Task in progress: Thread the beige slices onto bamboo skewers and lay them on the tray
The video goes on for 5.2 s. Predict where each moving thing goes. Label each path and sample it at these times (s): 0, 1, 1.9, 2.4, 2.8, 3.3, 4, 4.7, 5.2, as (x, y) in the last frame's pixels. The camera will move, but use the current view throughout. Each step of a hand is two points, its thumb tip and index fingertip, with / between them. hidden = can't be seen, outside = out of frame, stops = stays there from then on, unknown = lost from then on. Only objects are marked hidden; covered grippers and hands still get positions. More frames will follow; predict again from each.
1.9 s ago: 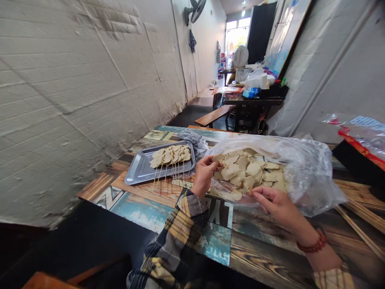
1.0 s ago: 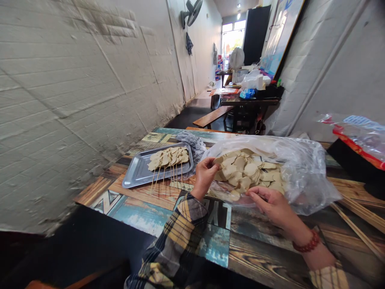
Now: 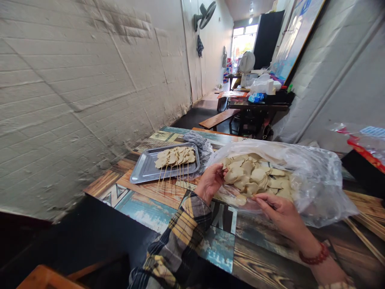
beige slice: (223, 170) (223, 168) (224, 168) (224, 168) (225, 168) (228, 170) (228, 172) (230, 175) (235, 181)
left hand: (225, 163)/(222, 166) (226, 163)/(224, 166) (228, 165)/(226, 169) (226, 165)/(225, 167) (226, 165)/(227, 168) (233, 165)/(234, 166) (232, 164)/(233, 165) (236, 169)/(235, 166) (244, 176)/(241, 170)
right hand: (256, 199)/(252, 201) (254, 199)/(249, 201) (252, 199)/(249, 204) (252, 200)/(249, 206) (251, 198)/(248, 206) (253, 197)/(248, 200) (248, 194)/(246, 201) (245, 192)/(242, 197) (248, 191)/(244, 196)

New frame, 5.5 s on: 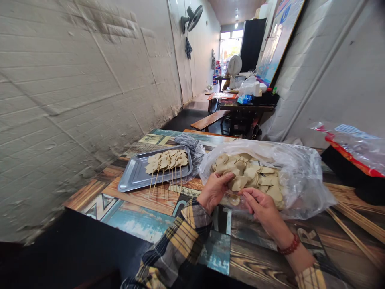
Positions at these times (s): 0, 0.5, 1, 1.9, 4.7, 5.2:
bamboo skewer: (238, 192) (239, 190) (237, 192) (233, 196) (152, 188) (140, 193)
beige slice: (230, 181) (231, 185) (222, 176) (217, 174) (148, 172) (140, 174)
left hand: (236, 175)/(236, 170) (241, 180)/(236, 178) (221, 163)/(224, 163) (220, 165)/(218, 169) unknown
right hand: (242, 191)/(238, 194) (242, 190)/(239, 195) (241, 193)/(237, 197) (238, 198)/(235, 203) (154, 185)/(152, 186) (146, 191)/(142, 194)

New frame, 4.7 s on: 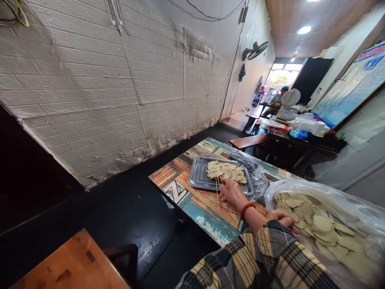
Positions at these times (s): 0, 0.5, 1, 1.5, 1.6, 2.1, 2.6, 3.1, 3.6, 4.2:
right hand: (220, 186)/(216, 186) (218, 190)/(211, 190) (306, 230)/(292, 221) outside outside outside outside outside outside (340, 275)/(317, 261)

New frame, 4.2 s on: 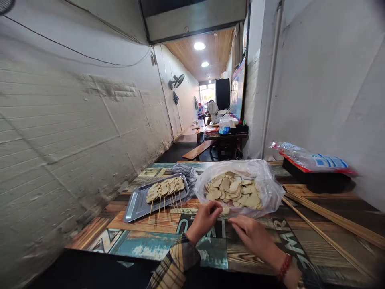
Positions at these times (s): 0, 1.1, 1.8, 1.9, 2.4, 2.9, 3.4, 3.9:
bamboo skewer: (227, 219) (227, 194) (221, 198) stops
beige slice: hidden (217, 195) (214, 187) stops
left hand: (219, 207)/(220, 212) (212, 196)/(213, 198) (215, 189)/(213, 187) (214, 189)/(211, 186) (212, 188)/(210, 185) (214, 189)/(213, 187) (217, 189)/(215, 187) (214, 186)/(213, 189)
right hand: (235, 223)/(227, 223) (225, 192)/(222, 194) (225, 201)/(219, 198) stops

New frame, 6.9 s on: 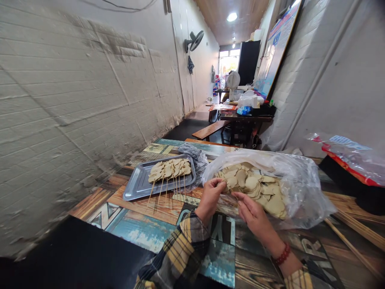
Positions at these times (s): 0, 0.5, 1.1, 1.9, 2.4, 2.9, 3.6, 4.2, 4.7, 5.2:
bamboo skewer: (232, 193) (235, 196) (233, 199) (240, 201) (265, 203) (268, 202) (265, 193) (240, 202) (237, 205) (236, 205)
beige slice: (229, 185) (231, 186) (226, 189) (232, 194) (253, 180) (258, 184) (257, 178) (234, 194) stops
beige slice: hidden hidden hidden hidden hidden (231, 171) (235, 171) (219, 174) stops
left hand: (229, 182)/(227, 186) (230, 181)/(231, 185) (223, 177)/(222, 179) (237, 184)/(234, 191) (232, 183)/(232, 182) (237, 179)/(237, 181) (237, 174)/(230, 174) (222, 177)/(218, 176) stops
right hand: (238, 200)/(230, 196) (239, 197)/(235, 200) (234, 202)/(230, 204) (237, 198)/(235, 205) (260, 186)/(256, 189) (265, 184)/(258, 186) (261, 186)/(255, 189) (240, 203)/(236, 207) stops

